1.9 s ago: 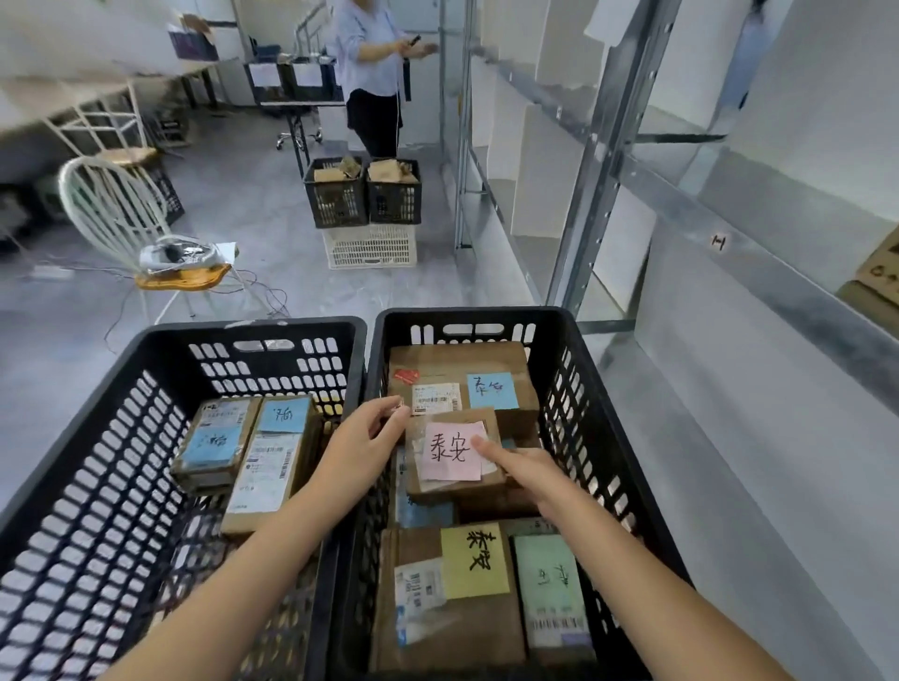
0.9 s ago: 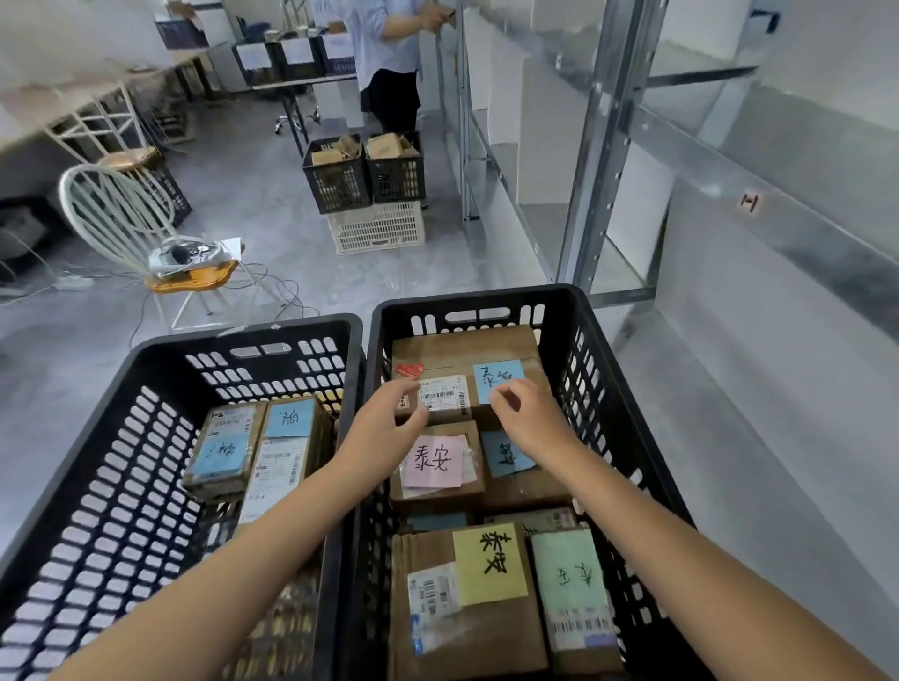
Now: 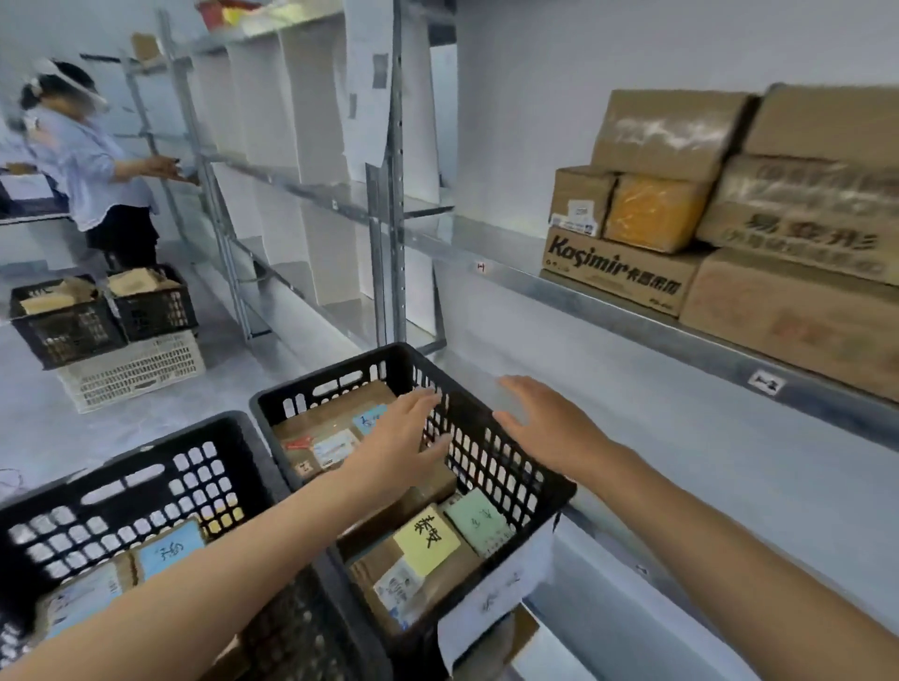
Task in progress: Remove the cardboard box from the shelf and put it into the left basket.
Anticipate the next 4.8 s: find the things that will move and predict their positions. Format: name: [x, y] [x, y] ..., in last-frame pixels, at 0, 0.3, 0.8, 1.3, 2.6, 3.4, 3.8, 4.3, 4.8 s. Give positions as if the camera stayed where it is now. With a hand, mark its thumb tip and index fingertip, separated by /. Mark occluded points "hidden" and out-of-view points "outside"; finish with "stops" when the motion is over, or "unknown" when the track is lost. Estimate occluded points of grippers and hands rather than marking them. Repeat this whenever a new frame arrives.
left hand: [454, 431]/[442, 385] [571, 458]/[561, 401] outside outside unknown
right hand: [495, 407]/[497, 375] [632, 457]/[640, 414] outside unknown

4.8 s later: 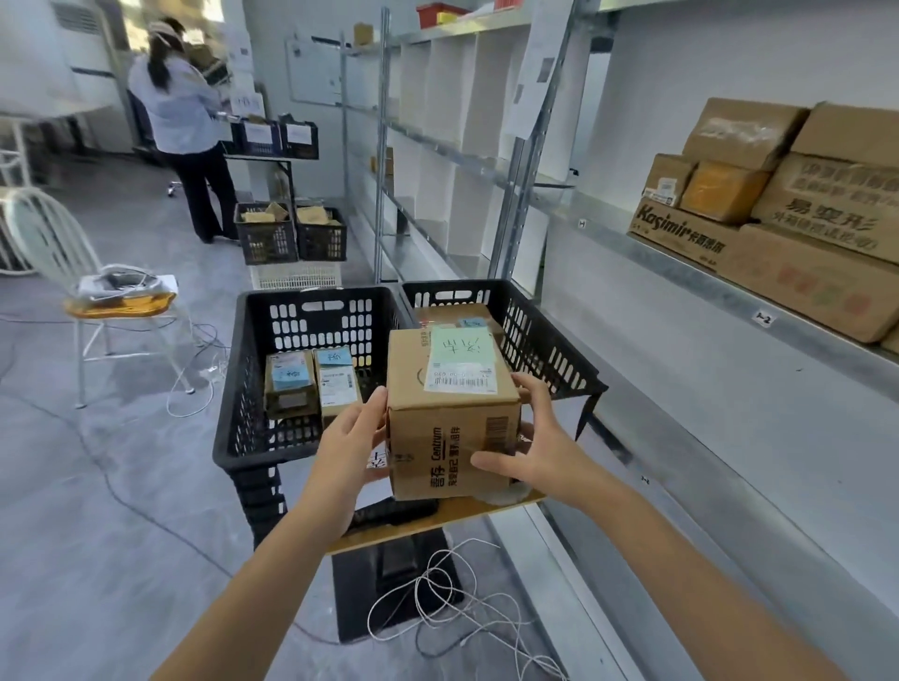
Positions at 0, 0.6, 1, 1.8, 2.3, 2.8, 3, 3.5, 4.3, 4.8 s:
Centrum cardboard box with green note: [452, 411] [474, 394] [444, 374] [376, 303] [355, 318] [332, 328] [306, 362] [307, 382] [294, 388] [292, 394]
left hand: [381, 390]/[397, 403] [418, 396]/[407, 393] [386, 385]/[375, 366] [304, 314]/[311, 318] [289, 337]/[290, 335] [269, 318]/[277, 316] [253, 304]/[259, 302] [256, 309]/[258, 307] [253, 292]/[256, 291] [267, 309]/[268, 308]
right hand: [469, 453]/[502, 373] [513, 384]/[509, 374] [471, 371]/[487, 328] [405, 302]/[393, 303] [374, 311]/[362, 326] [356, 316]/[343, 331] [330, 351]/[321, 371] [328, 364]/[323, 398] [309, 377]/[311, 395] [304, 392]/[319, 386]

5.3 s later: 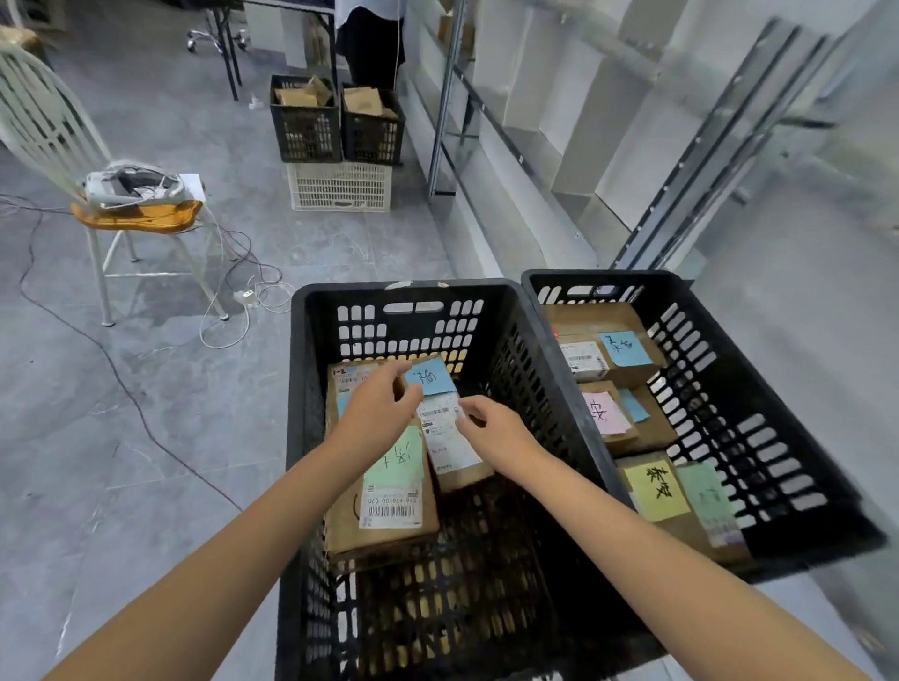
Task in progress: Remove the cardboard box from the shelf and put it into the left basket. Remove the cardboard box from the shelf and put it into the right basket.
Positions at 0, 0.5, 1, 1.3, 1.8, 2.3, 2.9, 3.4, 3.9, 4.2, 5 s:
red-taped cardboard box with yellow note: hidden hidden hidden hidden hidden hidden hidden hidden hidden outside [898, 542]
left hand: [417, 381]/[413, 360] [497, 400]/[492, 354] outside outside unknown
right hand: [457, 417]/[458, 399] [530, 397]/[529, 368] outside unknown

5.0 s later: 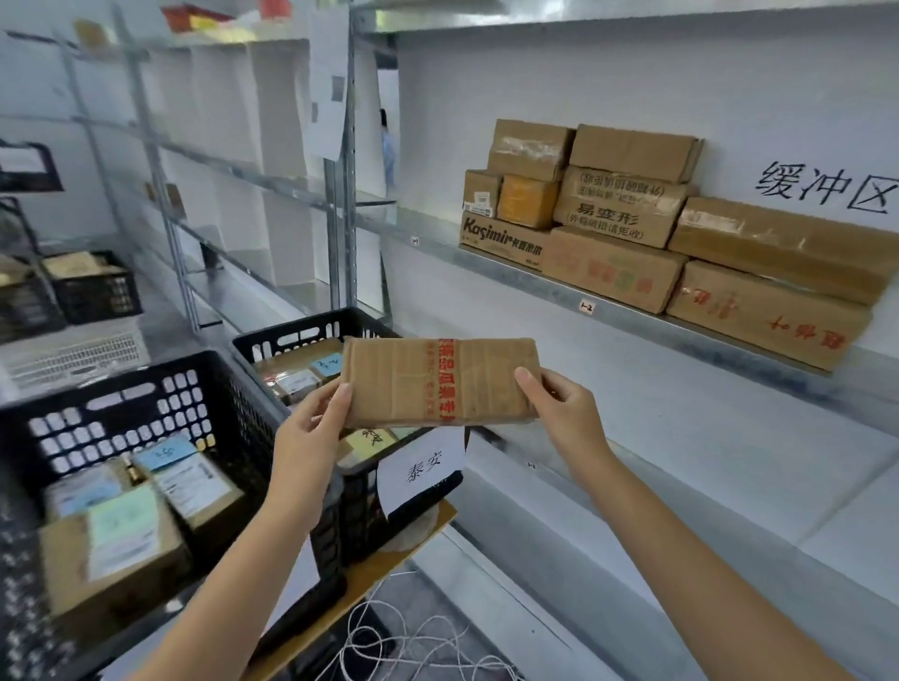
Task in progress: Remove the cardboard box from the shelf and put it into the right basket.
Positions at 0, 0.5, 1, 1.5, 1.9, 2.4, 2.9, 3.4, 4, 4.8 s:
red-taped cardboard box with yellow note: [441, 382] [313, 384] [239, 401] [243, 375] [271, 359] [318, 349] [355, 323] [381, 372] [386, 396] [383, 396]
left hand: [346, 387]/[348, 374] [217, 404]/[214, 376] [135, 443]/[142, 418] [155, 404]/[170, 397] [203, 372]/[207, 383] [266, 366]/[264, 369] [285, 352]/[289, 348] [317, 350]/[321, 344] [326, 355]/[326, 352] [347, 354]/[345, 355]
right hand: [519, 370]/[513, 370] [380, 345]/[377, 360] [309, 381]/[309, 365] [317, 367]/[309, 329] [340, 357]/[332, 324] [366, 318]/[360, 336] [400, 303]/[394, 319] [409, 351]/[425, 363] [409, 402]/[412, 406] [403, 381]/[398, 375]

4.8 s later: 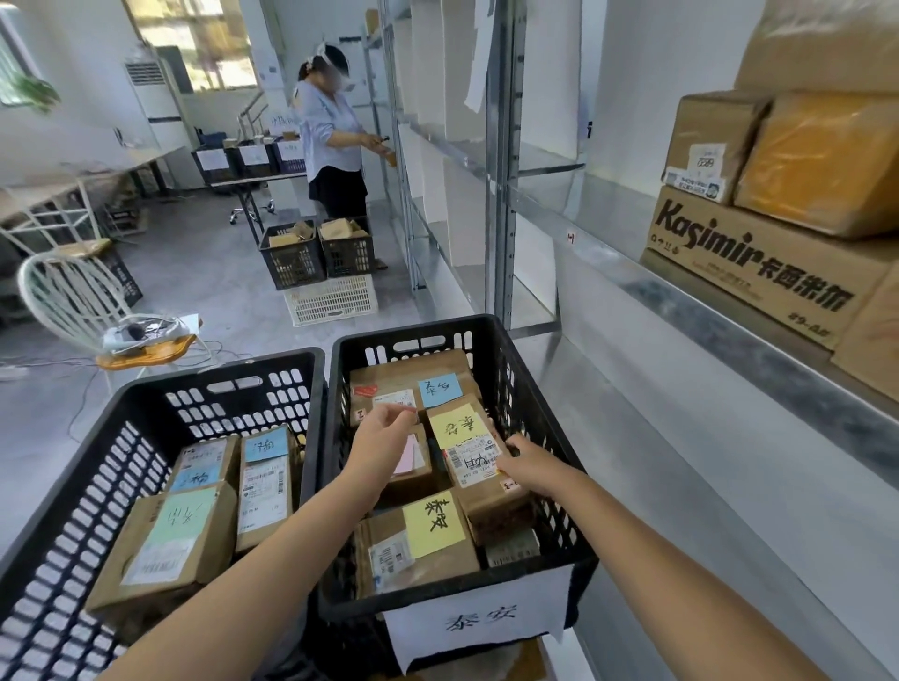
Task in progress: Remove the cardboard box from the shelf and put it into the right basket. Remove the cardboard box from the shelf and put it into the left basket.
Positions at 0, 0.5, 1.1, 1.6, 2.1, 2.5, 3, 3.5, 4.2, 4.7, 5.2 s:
red-taped cardboard box with yellow note: [476, 463] [436, 491] stops
long cardboard box with blue note: hidden hidden hidden hidden hidden hidden hidden hidden hidden [840, 576] [405, 459]
left hand: [408, 410]/[413, 407] [388, 402]/[397, 392] [365, 381]/[375, 341] [406, 427]/[424, 358] outside unknown
right hand: [498, 459]/[503, 439] [475, 412]/[489, 389] [426, 392]/[442, 350] [506, 473]/[547, 400] unknown

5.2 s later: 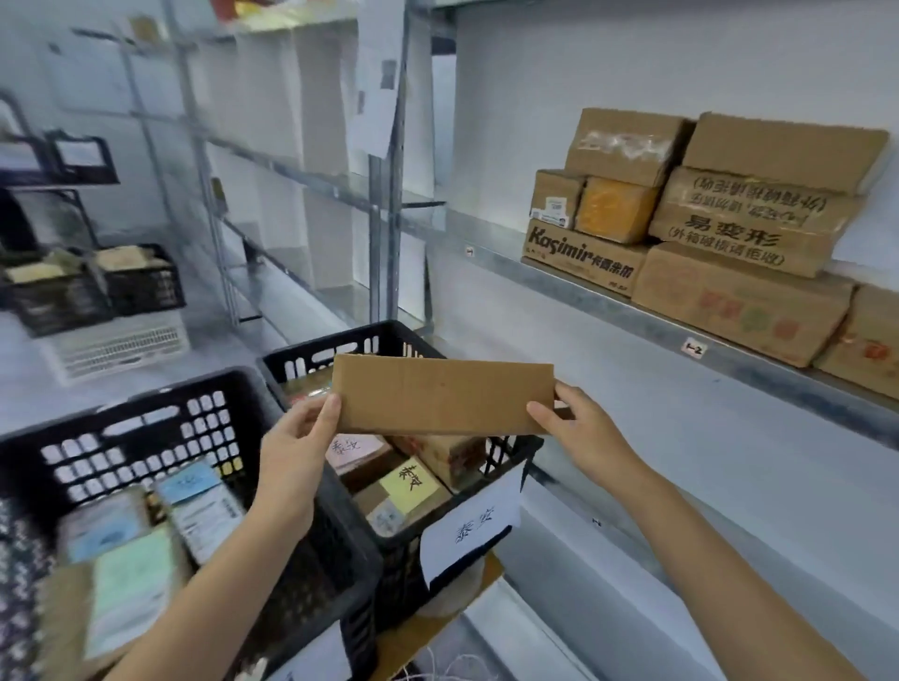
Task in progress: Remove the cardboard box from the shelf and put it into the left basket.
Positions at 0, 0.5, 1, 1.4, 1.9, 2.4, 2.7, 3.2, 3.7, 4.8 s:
long cardboard box with blue note: [444, 396] [313, 409] [264, 454] [263, 481] [256, 488] [228, 470] [227, 417] [170, 564] [164, 665] outside
left hand: [336, 396]/[345, 393] [183, 471]/[186, 446] [78, 565]/[119, 529] [79, 607]/[124, 579] [91, 566]/[89, 598] [30, 533]/[32, 564] outside outside [47, 521]/[44, 514] [154, 476]/[164, 457]
right hand: [531, 400]/[526, 378] [414, 358]/[420, 383] [362, 433]/[368, 406] [360, 460]/[350, 407] [349, 428]/[334, 416] [304, 405]/[292, 421] [300, 365]/[289, 380] [241, 478]/[254, 496] [232, 588]/[260, 594] [244, 471]/[245, 449]

